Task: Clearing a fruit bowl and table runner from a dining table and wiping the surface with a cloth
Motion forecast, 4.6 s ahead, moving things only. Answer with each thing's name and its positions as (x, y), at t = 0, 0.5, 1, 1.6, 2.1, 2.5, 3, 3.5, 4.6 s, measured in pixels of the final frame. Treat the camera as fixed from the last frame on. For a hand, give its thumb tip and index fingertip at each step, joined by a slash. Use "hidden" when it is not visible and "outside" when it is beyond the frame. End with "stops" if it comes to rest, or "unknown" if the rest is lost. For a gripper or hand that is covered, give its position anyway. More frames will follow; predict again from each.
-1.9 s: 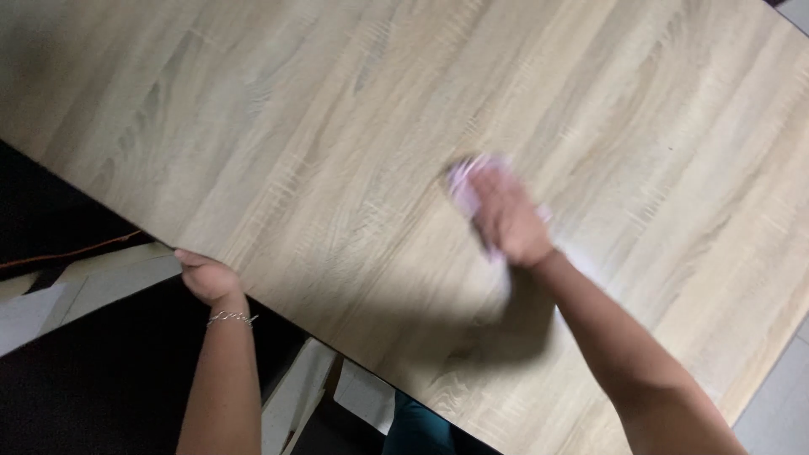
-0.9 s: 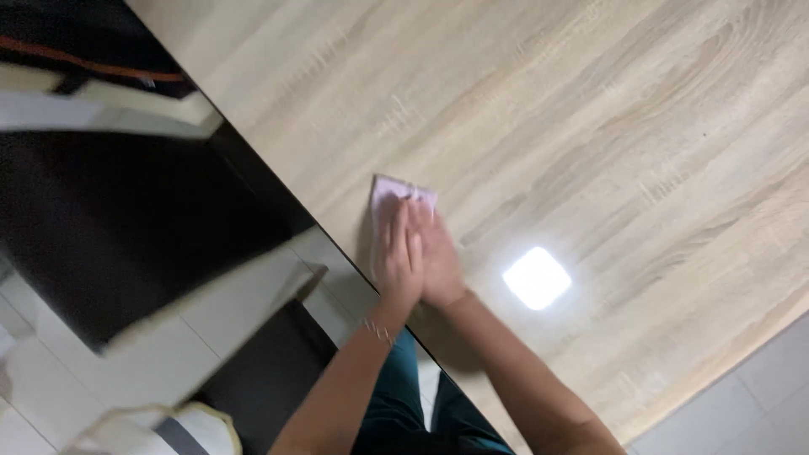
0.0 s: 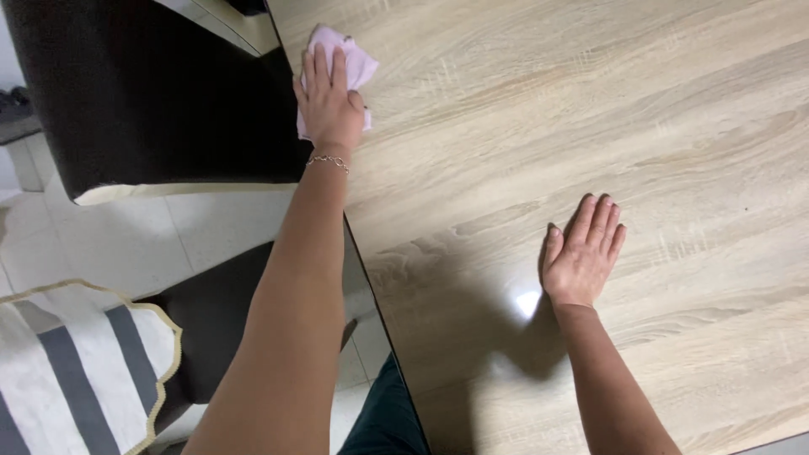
pink cleaning cloth: (336, 76) (395, 219) (428, 308) (396, 148) (465, 334) (416, 117) (551, 209) (556, 336) (642, 273)
left hand: (351, 96)/(338, 53) (417, 234)/(407, 202) (451, 317)/(437, 290) (419, 159)/(412, 129) (467, 345)/(490, 320) (438, 148)/(425, 99) (548, 232)/(584, 200) (566, 360)/(570, 319) (630, 306)/(670, 269)
right hand: (554, 229)/(593, 199) (550, 230)/(590, 200) (606, 244)/(640, 208) (603, 247)/(639, 208) (609, 247)/(644, 209) (605, 244)/(641, 205) (617, 243)/(639, 208) (722, 309)/(739, 272) (718, 312)/(734, 273)

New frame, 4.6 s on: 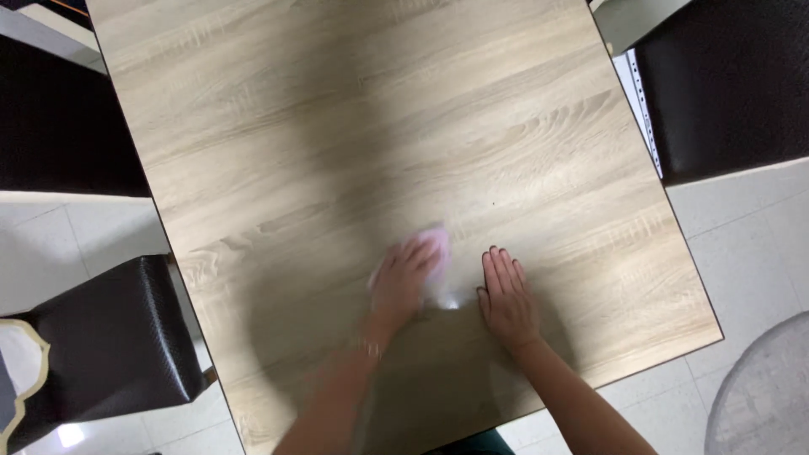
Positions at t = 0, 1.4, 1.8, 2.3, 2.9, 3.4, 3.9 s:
pink cleaning cloth: (418, 257) (476, 239) (437, 262) (425, 80) (518, 236) (466, 110) (551, 111)
left hand: (414, 286)/(437, 251) (473, 260)/(500, 239) (440, 274)/(439, 242) (445, 89)/(429, 63) (511, 261)/(542, 235) (473, 124)/(477, 92) (544, 131)/(568, 112)
right hand: (478, 287)/(485, 254) (504, 289)/(499, 264) (556, 263)/(583, 232) (556, 262)/(584, 231) (550, 266)/(583, 235) (554, 263)/(585, 232) (558, 263)/(587, 233)

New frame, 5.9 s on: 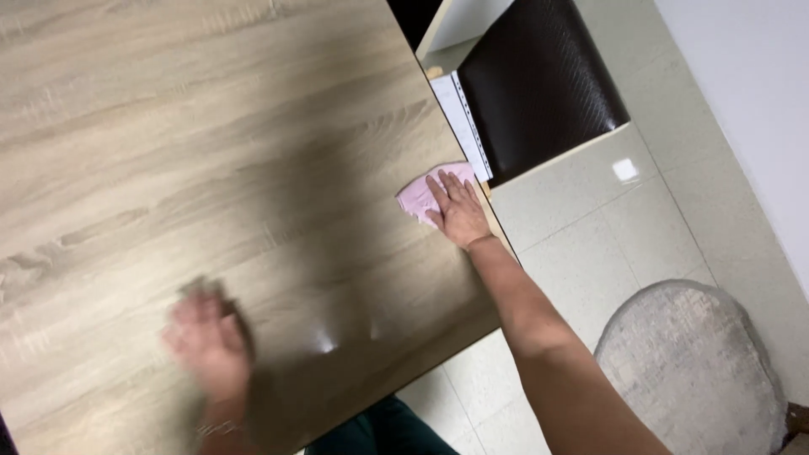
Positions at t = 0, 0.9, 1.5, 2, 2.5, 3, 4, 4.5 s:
pink cleaning cloth: (436, 192) (449, 315) (503, 281) (388, 340) (457, 192) (334, 298) (313, 151) (356, 347)
left hand: (229, 319)/(208, 292) (200, 391)/(156, 381) (200, 393)/(158, 380) (208, 387)/(168, 371) (214, 380)/(171, 365) (214, 382)/(169, 368) (210, 379)/(170, 363) (217, 384)/(172, 371)
right hand: (426, 211)/(429, 178) (457, 322)/(469, 306) (488, 294)/(499, 272) (384, 351)/(381, 326) (440, 197)/(455, 178) (332, 316)/(319, 293) (311, 168)/(309, 136) (373, 359)/(346, 336)

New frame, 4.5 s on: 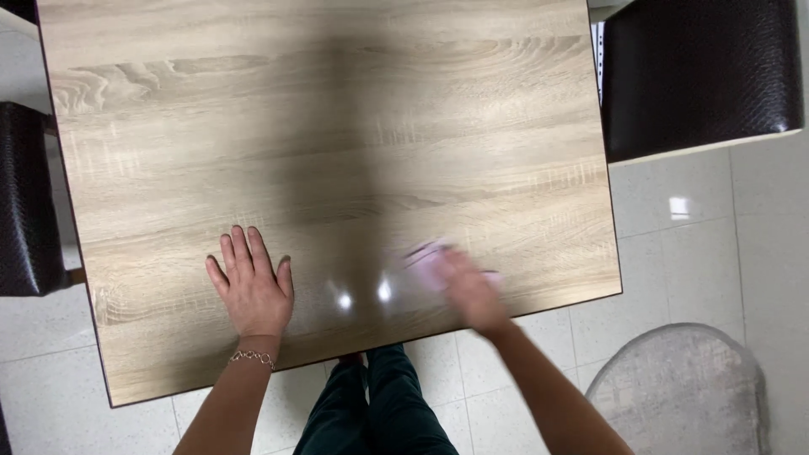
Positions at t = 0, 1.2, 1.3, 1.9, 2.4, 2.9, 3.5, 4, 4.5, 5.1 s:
pink cleaning cloth: (439, 267) (412, 260) (486, 210) (380, 33) (394, 266) outside (290, 291) (467, 40) (300, 97) (354, 281)
left hand: (289, 259)/(254, 230) (239, 272)/(204, 244) (148, 308)/(104, 291) (87, 344)/(66, 340) (66, 370)/(69, 370) (75, 355)/(77, 354) (73, 361)/(83, 360) (78, 355)/(90, 356) (76, 356)/(92, 358) (80, 348)/(105, 346)
right hand: (451, 284)/(432, 253) (424, 272)/(409, 249) (493, 226)/(481, 198) (375, 40)/(365, 17) (409, 298)/(395, 268) (394, 5)/outside (301, 302)/(280, 288) (460, 53)/(470, 26) (302, 119)/(288, 87) (372, 296)/(356, 274)

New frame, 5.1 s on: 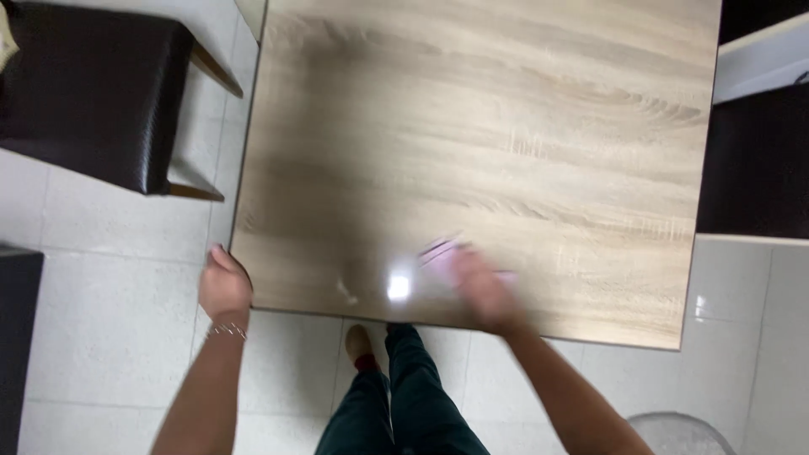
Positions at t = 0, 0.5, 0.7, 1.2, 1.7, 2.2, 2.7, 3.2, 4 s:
pink cleaning cloth: (453, 264) (483, 44) (412, 42) (331, 272) (519, 175) (350, 68) (334, 269) (337, 13) (230, 283)
left hand: (215, 247)/(222, 254) (220, 253)/(211, 247) (220, 254)/(213, 248) (221, 256)/(232, 261) (219, 252)/(238, 265) (222, 255)/(227, 249) (224, 258)/(230, 250) (222, 258)/(226, 250) (185, 278)/(215, 260)
right hand: (464, 281)/(456, 259) (471, 55)/(480, 25) (404, 53)/(398, 26) (339, 289)/(315, 272) (503, 187)/(516, 163) (348, 90)/(341, 61) (341, 275)/(325, 262) (332, 31)/outside (233, 308)/(203, 279)

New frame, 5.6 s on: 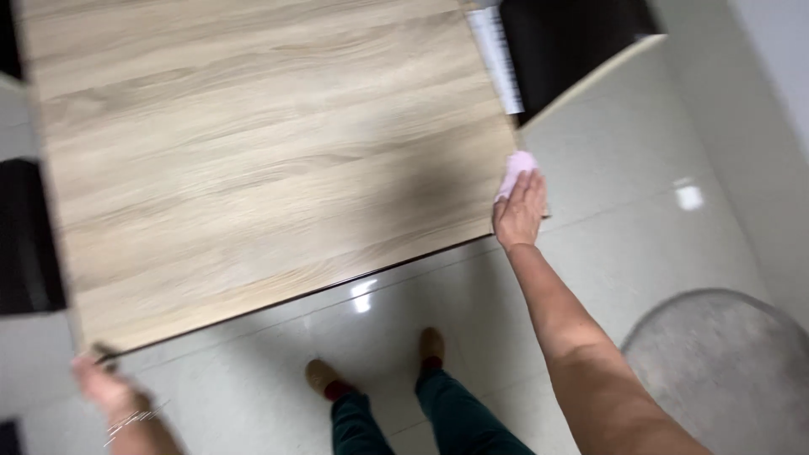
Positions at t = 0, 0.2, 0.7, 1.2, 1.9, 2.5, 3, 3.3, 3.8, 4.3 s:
pink cleaning cloth: (520, 181) (433, 199) (164, 288) (122, 302) (495, 170) (306, 191) (148, 243) (141, 238) (140, 142) (151, 256)
left hand: (77, 362)/(93, 357) (76, 367)/(91, 355) (72, 375)/(97, 360) (106, 368)/(113, 360) (89, 361)/(98, 361) (111, 352)/(95, 363) (112, 289)/(79, 275) (175, 242)/(127, 227) (155, 156)/(142, 127) (156, 268)/(162, 245)
right hand: (499, 200)/(519, 172) (415, 220)/(428, 188) (158, 325)/(153, 284) (131, 331)/(102, 303) (483, 178)/(498, 156) (296, 214)/(294, 182) (147, 274)/(132, 237) (300, 230)/(308, 199) (523, 231)/(538, 249) (523, 235)/(540, 253)

